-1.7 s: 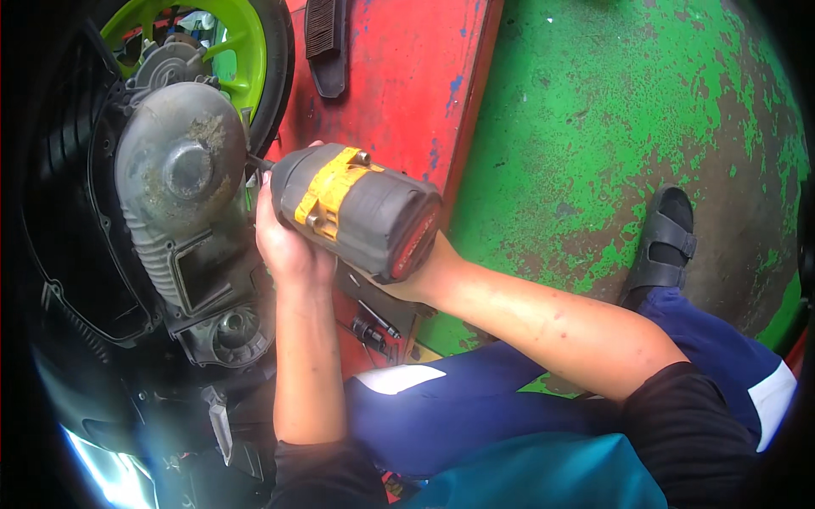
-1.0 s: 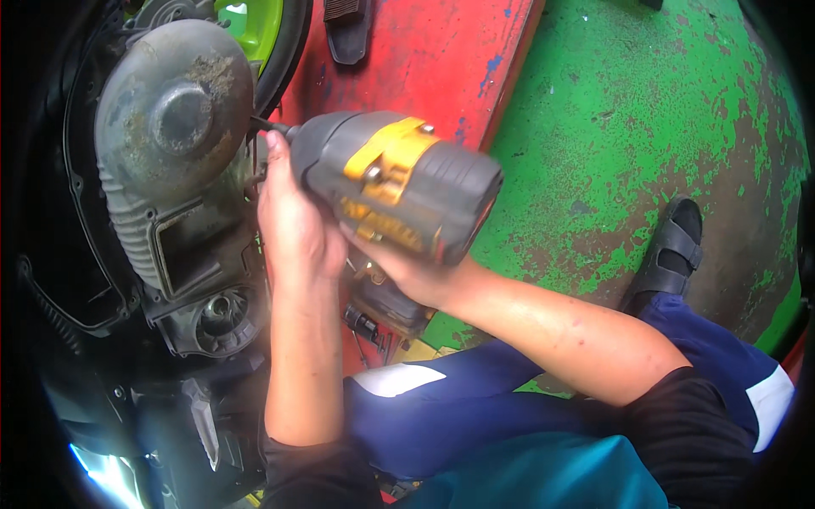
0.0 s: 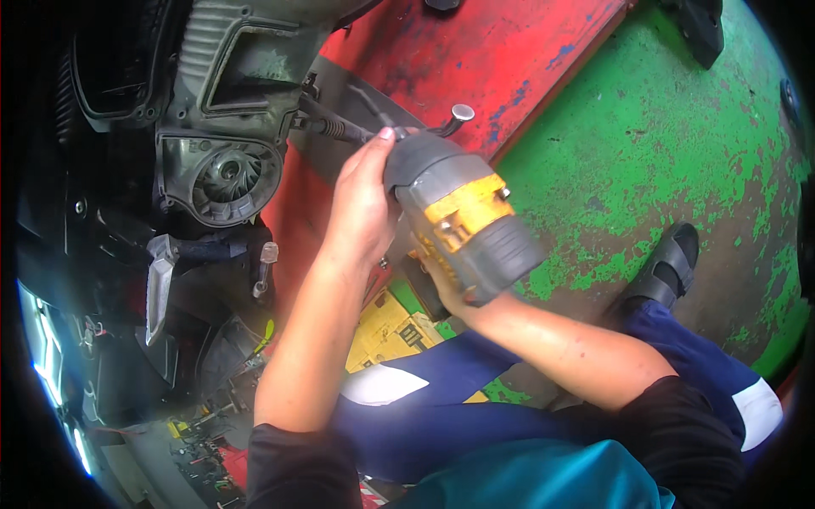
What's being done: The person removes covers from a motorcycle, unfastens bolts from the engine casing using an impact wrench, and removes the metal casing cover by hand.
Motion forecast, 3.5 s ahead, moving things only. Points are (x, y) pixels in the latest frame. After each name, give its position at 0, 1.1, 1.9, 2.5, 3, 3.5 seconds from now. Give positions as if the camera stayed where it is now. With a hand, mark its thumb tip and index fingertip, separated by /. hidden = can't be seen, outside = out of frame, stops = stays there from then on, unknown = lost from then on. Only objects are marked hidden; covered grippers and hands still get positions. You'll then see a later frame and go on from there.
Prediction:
grey and yellow impact wrench: (458, 216) (392, 233) (381, 203) (380, 207) (401, 207) (380, 277)
left hand: (386, 130)/(419, 133) (317, 151)/(352, 147) (304, 123)/(337, 125) (299, 121)/(336, 121) (309, 126)/(348, 122) (319, 182)/(349, 183)
right hand: (414, 248)/(417, 220) (372, 269)/(374, 242) (358, 242)/(359, 197) (354, 247)/(350, 207) (370, 242)/(371, 199) (383, 318)/(381, 283)

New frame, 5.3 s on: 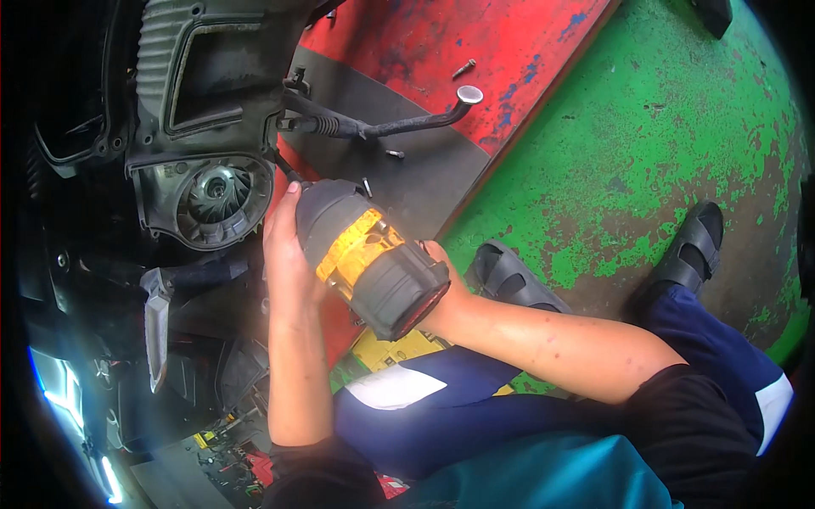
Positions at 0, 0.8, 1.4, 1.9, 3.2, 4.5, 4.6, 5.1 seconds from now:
grey and yellow impact wrench: (367, 256) (406, 250) (458, 226) (524, 207) (483, 191) (474, 224) (470, 230) (510, 264)
left hand: (294, 187)/(326, 185) (314, 179)/(346, 173) (363, 168)/(384, 158) (428, 159)/(448, 157) (359, 171)/(400, 137) (359, 191)/(387, 155) (361, 193)/(387, 155) (372, 211)/(410, 178)
right hand: (374, 301)/(370, 260) (373, 288)/(366, 266) (434, 259)/(433, 247) (517, 231)/(505, 213) (517, 155)/(495, 127) (501, 184)/(483, 165) (492, 195)/(467, 161) (533, 241)/(515, 185)

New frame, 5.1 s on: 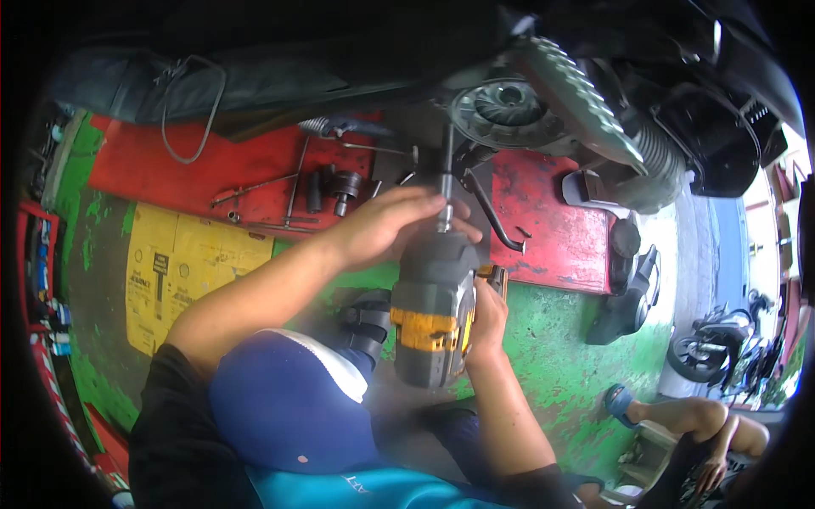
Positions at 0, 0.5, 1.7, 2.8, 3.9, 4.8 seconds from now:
grey and yellow impact wrench: (434, 309) (439, 298) (432, 217) (473, 292) (639, 244) (658, 285)
left hand: (443, 192)/(470, 211) (430, 132)/(442, 157) (378, 71)/(418, 94) (445, 120)/(474, 116) (533, 90)/(523, 69) (533, 186)/(494, 77)
right hand: (436, 308)/(465, 273) (401, 306)/(439, 255) (368, 228)/(385, 208) (393, 296)/(439, 236) (453, 220)/(451, 185) (442, 234)/(470, 196)

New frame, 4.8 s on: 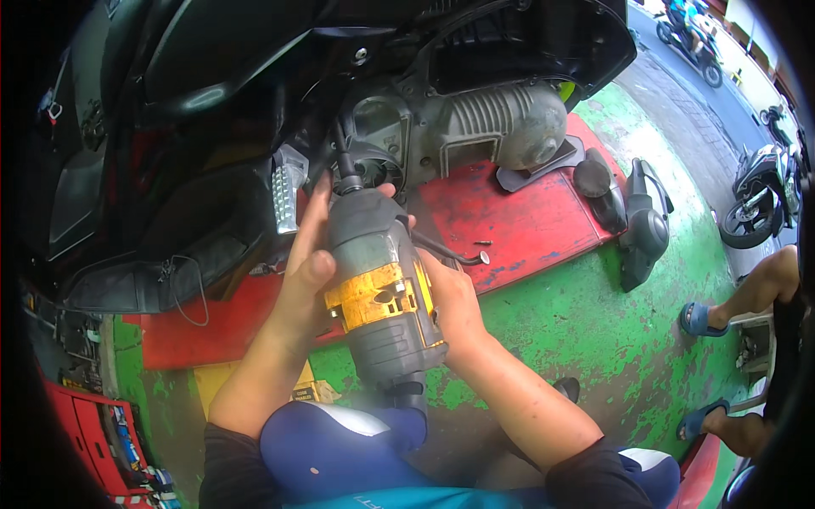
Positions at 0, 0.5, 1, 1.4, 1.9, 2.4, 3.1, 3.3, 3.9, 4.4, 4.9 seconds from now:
grey and yellow impact wrench: (379, 288) (437, 361) (471, 372) (474, 378) (482, 384) stops
handful of casing bolts: hidden hidden hidden hidden hidden hidden hidden hidden hidden (388, 251) (380, 223)
left hand: (338, 260)/(350, 169) (430, 333)/(418, 255) (482, 350)/(442, 320) (478, 349)/(437, 326) (355, 160)/(333, 143) (325, 153)/(320, 143) (304, 205)/(310, 205) (295, 188)/(298, 189) (306, 182)/(315, 186) (368, 244)/(373, 240) (346, 203)/(357, 204)
right hand: (395, 298)/(401, 258) (439, 328)/(428, 302) (473, 348)/(453, 346) (468, 360)/(454, 350) (519, 326)/(507, 286) (510, 184)/(517, 170) unknown

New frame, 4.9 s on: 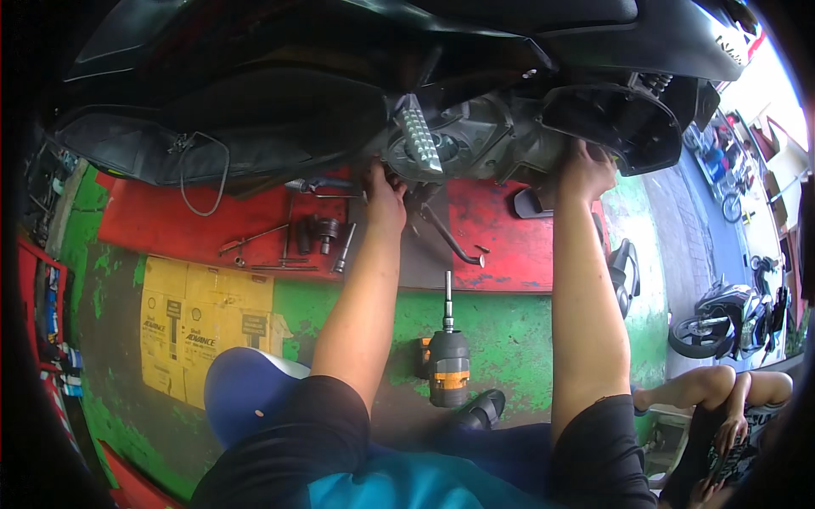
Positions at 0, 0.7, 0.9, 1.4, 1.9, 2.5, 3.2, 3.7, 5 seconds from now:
handful of casing bolts: (395, 183) (417, 198) (437, 200) (440, 214) (435, 225) (442, 224) (425, 240) (379, 241) (388, 240)
left hand: (373, 152)/(382, 157) (409, 183)/(410, 183) (427, 182)/(435, 185) (436, 195)/(442, 197) (442, 199)/(444, 209) (446, 199)/(450, 213) (435, 221)/(433, 223) (393, 228)/(396, 222) (404, 222)/(406, 224)
right hand: (583, 134)/(593, 143) (585, 139)/(595, 141) (587, 139)/(597, 142) (582, 137)/(592, 138) (535, 124)/(546, 131) (537, 150)/(548, 153) (504, 210)/(496, 210) (554, 129)/(530, 135) (552, 104)/(553, 112)

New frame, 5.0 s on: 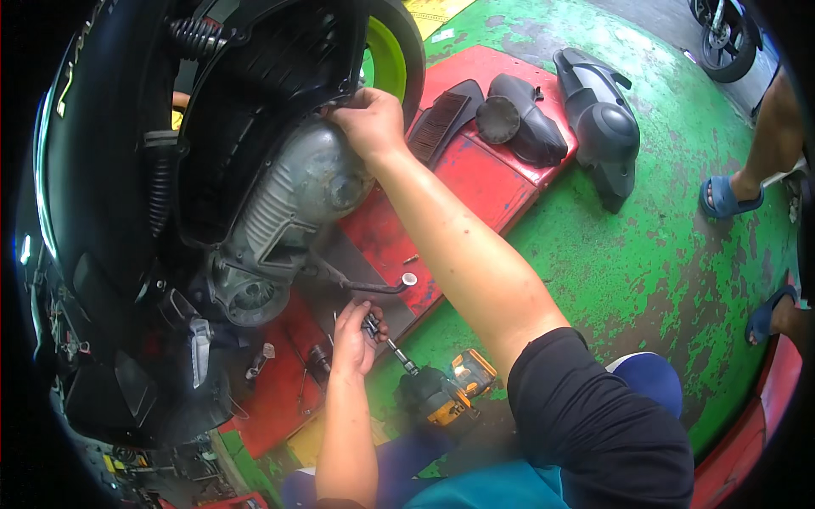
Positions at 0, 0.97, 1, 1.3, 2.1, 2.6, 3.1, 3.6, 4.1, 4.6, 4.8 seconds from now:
handful of casing bolts: (372, 326) (338, 342) (340, 345) (344, 374) (353, 332) (385, 326) (417, 319) (383, 321) (350, 321) (280, 378) (271, 405)
metal bolt: (410, 260) hidden hidden hidden hidden (368, 282) hidden hidden hidden hidden hidden
left hand: (368, 304)/(374, 300) (340, 318)/(343, 308) (341, 322)/(344, 313) (341, 352)/(343, 343) (362, 323)/(360, 324) (374, 311)/(377, 316) (399, 306)/(413, 303) (395, 299)/(406, 287) (330, 300)/(344, 312) (271, 388)/(273, 393) (262, 403)/(263, 406)
right hand: (328, 110)/(338, 109) (355, 173)/(344, 186) (351, 171)/(340, 184) (331, 173)/(325, 179) (440, 247)/(442, 240) (401, 297)/(403, 289) (418, 288)/(422, 284) (394, 312)/(409, 302) (376, 295)/(386, 281) (466, 291)/(471, 272) (483, 304)/(484, 280)

